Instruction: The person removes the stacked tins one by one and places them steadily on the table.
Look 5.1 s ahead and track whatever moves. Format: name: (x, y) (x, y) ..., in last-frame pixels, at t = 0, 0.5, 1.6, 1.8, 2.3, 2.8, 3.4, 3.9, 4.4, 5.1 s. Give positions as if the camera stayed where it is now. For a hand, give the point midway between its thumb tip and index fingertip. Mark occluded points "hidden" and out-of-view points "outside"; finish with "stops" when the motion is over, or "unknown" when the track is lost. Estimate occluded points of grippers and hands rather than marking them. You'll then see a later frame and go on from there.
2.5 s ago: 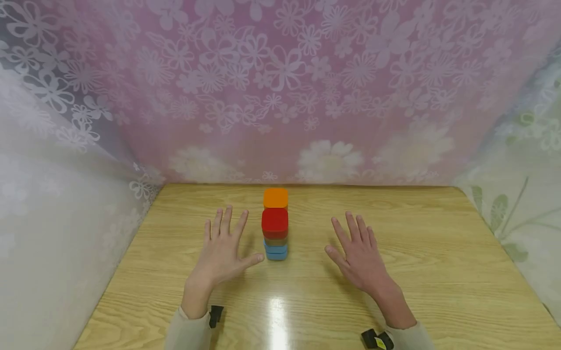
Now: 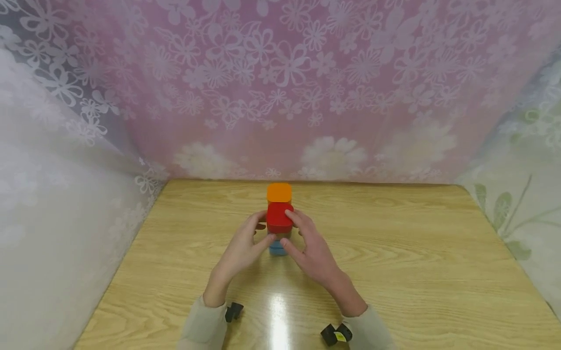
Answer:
red square tin: (280, 217) (285, 222) (294, 224) (299, 221) (311, 218) (311, 225) (304, 232) (300, 239) stops
right hand: (289, 227) (293, 230) (304, 231) (309, 229) (321, 224) (321, 229) (314, 237) (309, 245) stops

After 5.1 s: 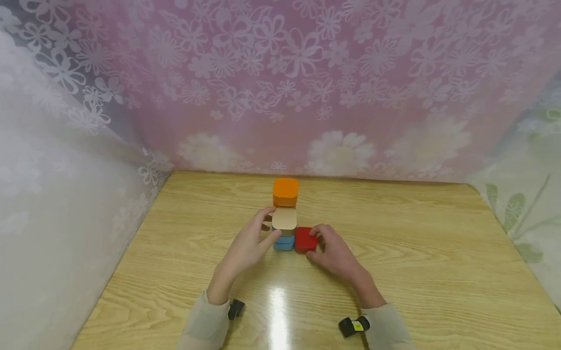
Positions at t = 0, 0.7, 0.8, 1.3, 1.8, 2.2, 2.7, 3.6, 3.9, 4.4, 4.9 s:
beige square tin: (284, 221) (284, 221) (284, 221) (284, 221) (284, 221) (284, 221) (284, 222) (284, 223) (288, 224) (294, 226) (303, 229)
right hand: (314, 245) (314, 245) (314, 245) (319, 229) (307, 222) (297, 221) (292, 224) (292, 228) (294, 229) (300, 231) (310, 233)

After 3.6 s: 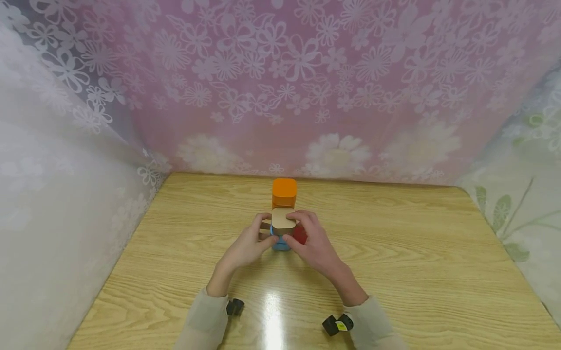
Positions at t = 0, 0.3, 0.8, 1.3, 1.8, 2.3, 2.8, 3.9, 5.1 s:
beige square tin: (283, 222) (287, 223) (292, 225) (302, 228) (307, 230) (322, 229) (329, 232) (326, 239) (325, 239)
right hand: (291, 227) (293, 228) (299, 230) (308, 231) (316, 234) (329, 235) (336, 238) (332, 246) (331, 245)

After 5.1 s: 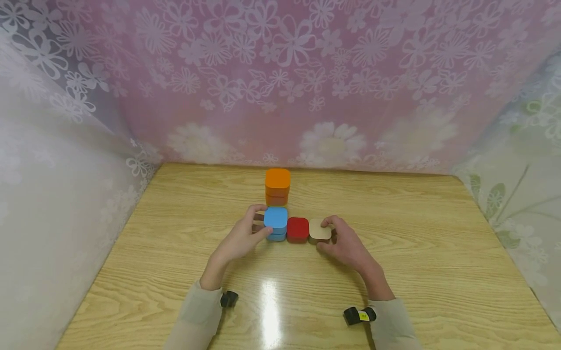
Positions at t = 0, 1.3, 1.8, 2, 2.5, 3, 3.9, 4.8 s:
blue square tin: (275, 221) (276, 221) (275, 222) (274, 223) (280, 226) (299, 224) (348, 232) (343, 236)
right hand: (325, 236) (285, 226) (284, 226) (284, 227) (290, 224) (310, 222) (356, 227) (350, 230)

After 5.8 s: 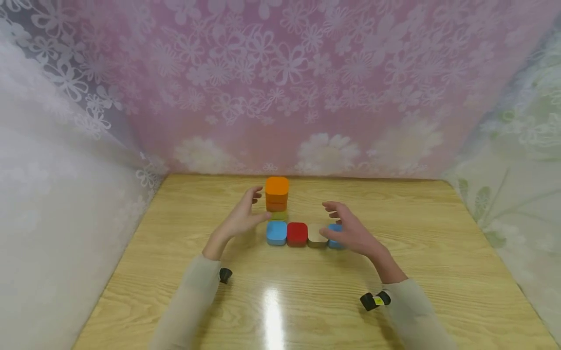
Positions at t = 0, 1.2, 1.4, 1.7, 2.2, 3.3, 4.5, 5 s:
orange square tin: (277, 189) (277, 189) (277, 191) (278, 191) (277, 191) (295, 193) (299, 210) (298, 210)
left hand: (273, 200) (281, 198) stops
right hand: (328, 216) (286, 193) (284, 196) (284, 196) (284, 197) (299, 191) (301, 209) (300, 208)

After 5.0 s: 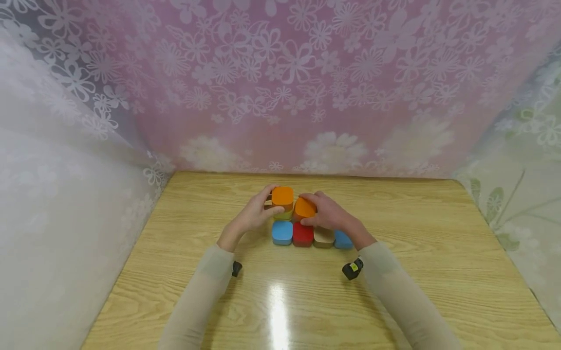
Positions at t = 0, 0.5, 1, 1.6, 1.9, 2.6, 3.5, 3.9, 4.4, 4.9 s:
orange square tin: (282, 198) (282, 198) (282, 198) (282, 198) (282, 198) (282, 198) (282, 200) (284, 200) (300, 200) (319, 207)
right hand: (306, 208) (305, 211) (306, 215) (306, 215) (307, 214) (291, 200) (287, 204) (288, 205) (301, 204) (319, 212)

